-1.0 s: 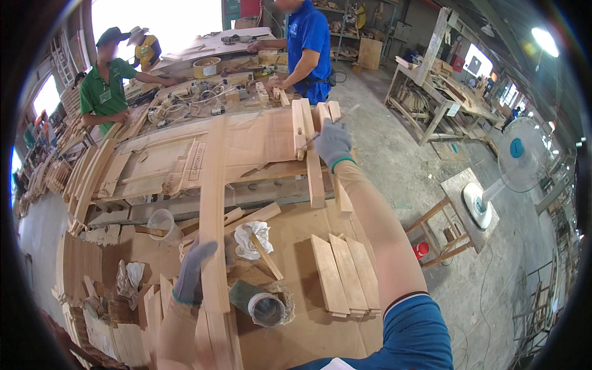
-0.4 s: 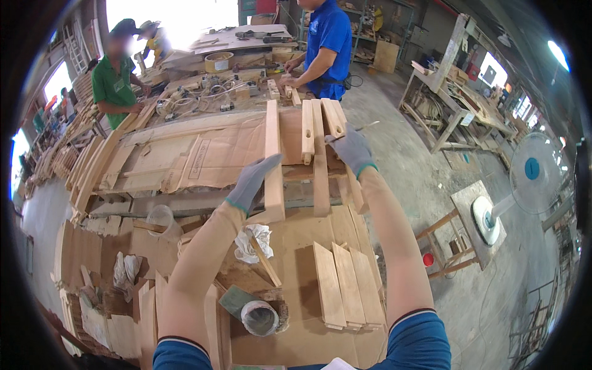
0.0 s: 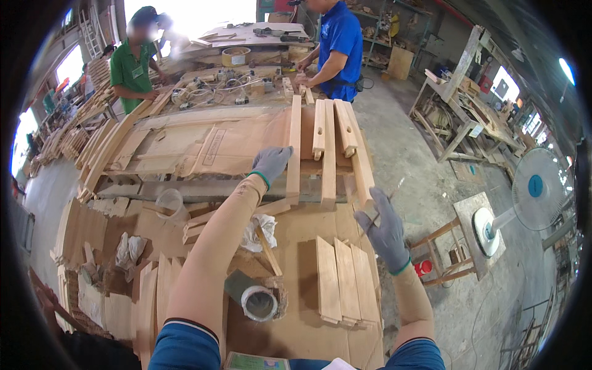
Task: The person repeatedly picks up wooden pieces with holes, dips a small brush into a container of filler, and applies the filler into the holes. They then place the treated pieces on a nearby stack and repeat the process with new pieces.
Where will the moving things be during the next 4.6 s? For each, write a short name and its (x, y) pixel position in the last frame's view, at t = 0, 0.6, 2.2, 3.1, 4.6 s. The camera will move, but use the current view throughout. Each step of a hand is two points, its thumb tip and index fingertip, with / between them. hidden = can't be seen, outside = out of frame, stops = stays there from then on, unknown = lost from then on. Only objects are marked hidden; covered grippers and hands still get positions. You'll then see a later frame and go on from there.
long wooden rail: (294, 150) (297, 167) stops
wooden piece with holes: hidden (212, 315) (242, 340) (239, 293) (246, 290)
thin applicator brush: (382, 207) (376, 341) hidden (294, 314) (296, 324)
left hand: (295, 154)/(285, 157) (187, 317)/(175, 302) (217, 337)/(249, 329) (244, 315)/(240, 292) (255, 312)/(248, 290)
right hand: (359, 213)/(372, 193) (364, 335)/(365, 324) outside/(299, 365) (279, 315)/(284, 312) (302, 336)/(299, 333)

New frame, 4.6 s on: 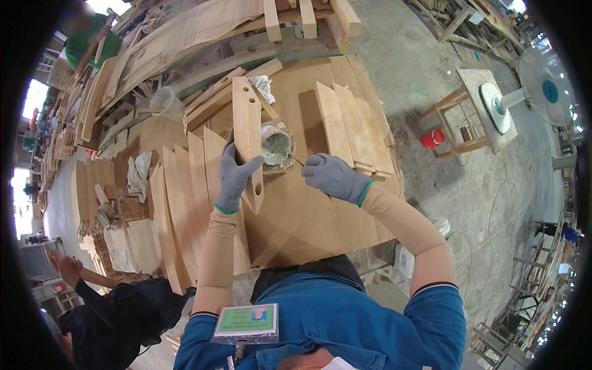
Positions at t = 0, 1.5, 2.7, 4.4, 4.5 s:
wooden piece with holes: (247, 139) (256, 210) stops
thin applicator brush: (307, 170) (296, 63) (341, 203) (313, 295) (322, 294)
filler container with green tab: (274, 146) (269, 147) (214, 209) (215, 278) (208, 275)
flat wooden stirring stick: (265, 104) (294, 81) (331, 286) outside outside
left hand: (260, 159)/(250, 141) (253, 150)/(251, 141) (178, 210)/(168, 186) (133, 224)/(122, 184) (130, 222)/(119, 182)
right hand: (317, 184)/(313, 181) (285, 87)/(281, 81) (305, 246)/(306, 240) (346, 313)/(336, 324) (350, 315)/(340, 325)

